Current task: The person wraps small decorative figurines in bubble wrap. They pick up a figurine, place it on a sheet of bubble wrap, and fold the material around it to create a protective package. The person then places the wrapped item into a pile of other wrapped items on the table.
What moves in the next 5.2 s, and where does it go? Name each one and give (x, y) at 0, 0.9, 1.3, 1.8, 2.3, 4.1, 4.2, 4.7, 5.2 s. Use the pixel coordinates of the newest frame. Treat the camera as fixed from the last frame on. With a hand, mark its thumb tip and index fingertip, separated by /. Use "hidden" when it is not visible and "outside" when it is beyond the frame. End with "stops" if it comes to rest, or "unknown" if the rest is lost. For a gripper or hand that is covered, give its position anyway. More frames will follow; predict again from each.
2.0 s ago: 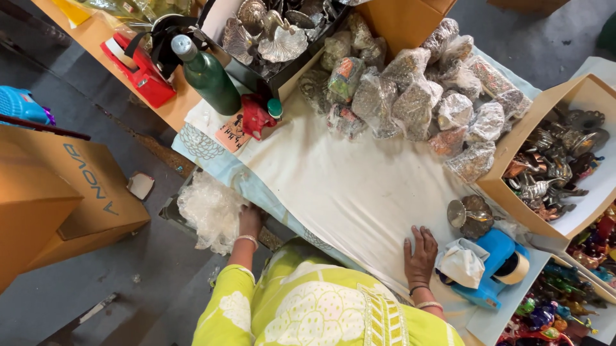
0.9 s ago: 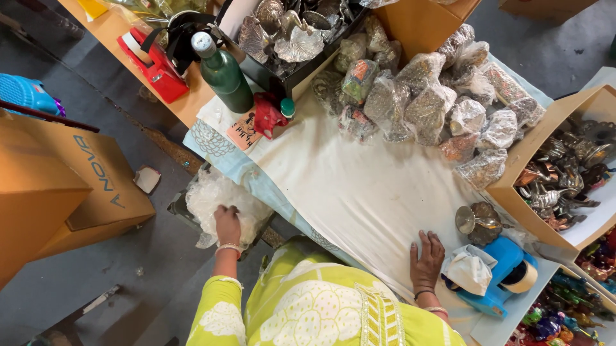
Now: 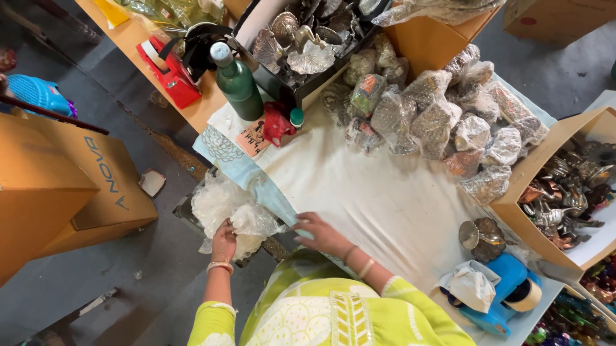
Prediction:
small clear plastic wrapper: hidden (273, 218) (290, 202) (278, 212) (310, 212) (386, 241) stops
left hand: (230, 226)/(231, 219) (264, 245)/(257, 226) (255, 236)/(237, 221) (262, 228)/(254, 222) (248, 226)/(242, 230) unknown
right hand: (299, 242)/(293, 230) (286, 217)/(283, 212) (310, 201)/(307, 196) (291, 223)/(288, 208) (331, 210)/(329, 207) (386, 270)/(391, 257) stops

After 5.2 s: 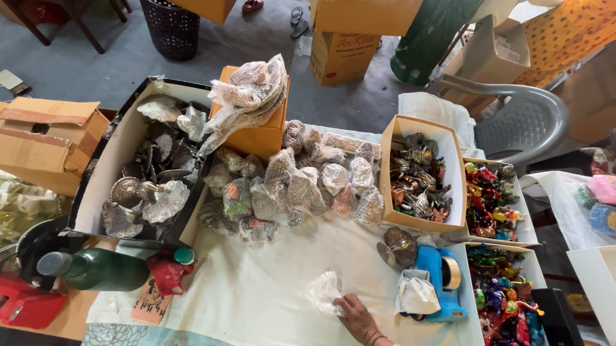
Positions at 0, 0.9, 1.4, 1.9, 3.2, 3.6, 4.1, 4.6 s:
small clear plastic wrapper: (324, 292) (323, 278) stops
left hand: (238, 301)/(236, 293) outside outside outside/(216, 335) outside outside outside outside
right hand: (341, 318)/(335, 302) (338, 301)/(331, 287) (339, 300)/(331, 287) (339, 302)/(331, 288) (333, 297)/(333, 286) stops

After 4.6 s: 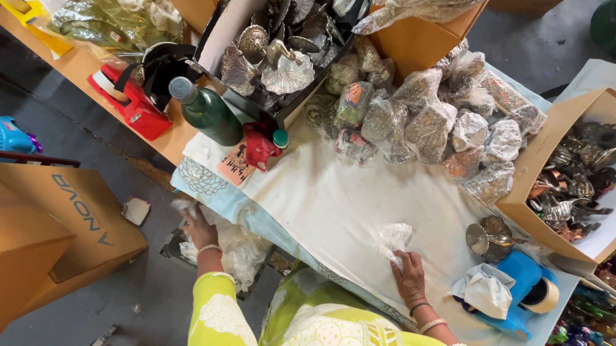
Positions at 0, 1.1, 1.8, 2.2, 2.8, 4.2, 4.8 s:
small clear plastic wrapper: (392, 241) (393, 238) (393, 239) (395, 240) (392, 239) (304, 270) (330, 256)
crumpled translucent plastic sheet: hidden hidden hidden hidden hidden (280, 250) (307, 238)
left hand: (212, 225)/(194, 204) (237, 275)/(229, 264) (243, 268)/(242, 270) (247, 271)/(231, 260) (236, 242)/(222, 235) (253, 269)/(235, 257) (253, 260)/(237, 243)
right hand: (393, 262)/(396, 252) (394, 258)/(397, 250) (394, 261)/(397, 253) (395, 260)/(397, 252) (393, 260)/(396, 252) (300, 249)/(291, 241) (337, 231)/(327, 229)

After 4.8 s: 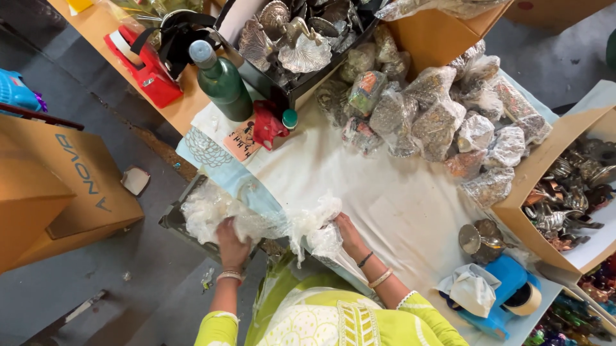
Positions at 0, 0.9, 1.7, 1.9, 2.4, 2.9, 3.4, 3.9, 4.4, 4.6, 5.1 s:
heap of clear plastic wrappers: (219, 211) (220, 221) (213, 220) (217, 222) (231, 219) (231, 219) (224, 222) (217, 217) (242, 222) stops
small clear plastic wrapper: (325, 240) (395, 233) (388, 241) (377, 231) (344, 233) (234, 235) hidden hidden hidden hidden hidden
crumpled translucent plastic sheet: (305, 220) (392, 200) (398, 214) (393, 212) (369, 212) (390, 224) (367, 253) (384, 228) (376, 244) (407, 249) (446, 280)
left hand: (250, 236)/(235, 217) (237, 241)/(240, 235) (240, 241)/(235, 234) (240, 243)/(236, 235) (340, 249)/(337, 218) (236, 237)/(231, 226) (251, 251)/(247, 247) (240, 247)/(235, 240) (365, 238)/(375, 223) (395, 232)/(399, 229) (427, 243)/(438, 239)
right hand: (335, 216)/(325, 214) (420, 221)/(407, 214) (410, 238)/(409, 227) (399, 236)/(401, 225) (368, 235)/(369, 220) (398, 233)/(404, 221) (365, 269)/(368, 246) (379, 246)/(385, 231) (383, 254)/(384, 242) (411, 264)/(415, 253) (465, 298)/(483, 289)

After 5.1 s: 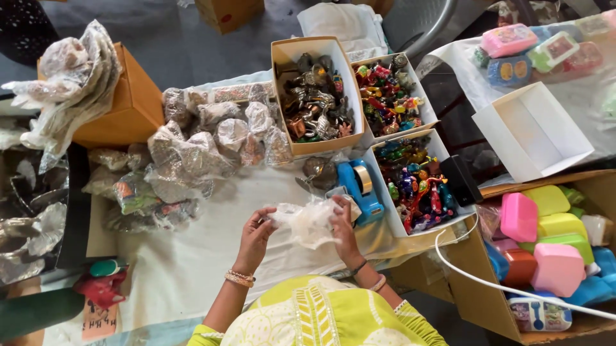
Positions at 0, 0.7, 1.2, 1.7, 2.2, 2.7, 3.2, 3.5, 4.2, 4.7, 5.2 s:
crumpled translucent plastic sheet: (308, 223) (295, 214) (283, 229) (284, 247) (311, 235) (300, 253) (209, 341) hidden hidden hidden hidden
left hand: (270, 220)/(273, 210) (234, 206)/(239, 208) (234, 215)/(221, 212) (286, 254)/(283, 237) (308, 247)/(306, 223) (294, 261)/(297, 247) (206, 344)/(200, 334) (189, 324)/(181, 324) (208, 319)/(194, 314) outside outside
right hand: (331, 217)/(333, 199) (339, 202)/(339, 200) (323, 222)/(320, 214) (293, 247)/(291, 241) (313, 238)/(313, 224) (316, 247)/(306, 224) (280, 250)/(277, 249) (271, 256)/(267, 253) (268, 253)/(266, 249) stops

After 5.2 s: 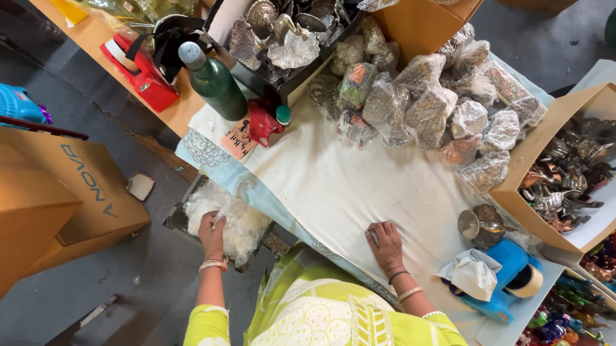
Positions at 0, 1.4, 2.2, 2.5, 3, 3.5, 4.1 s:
clear plastic bag: hidden (296, 235) (367, 223) (381, 223) (396, 221) (403, 227) (407, 230)
left hand: (225, 218)/(220, 214) (274, 228)/(262, 213) (268, 225)/(255, 219) (253, 216)/(247, 209) (260, 221)/(250, 215) (253, 237)/(251, 226) (395, 228)/(392, 218)
right hand: (368, 233)/(371, 230) (312, 216)/(312, 216) (379, 223)/(387, 211) (393, 235)/(398, 221) (407, 234)/(415, 229) (415, 238)/(421, 235) (420, 241)/(425, 240)

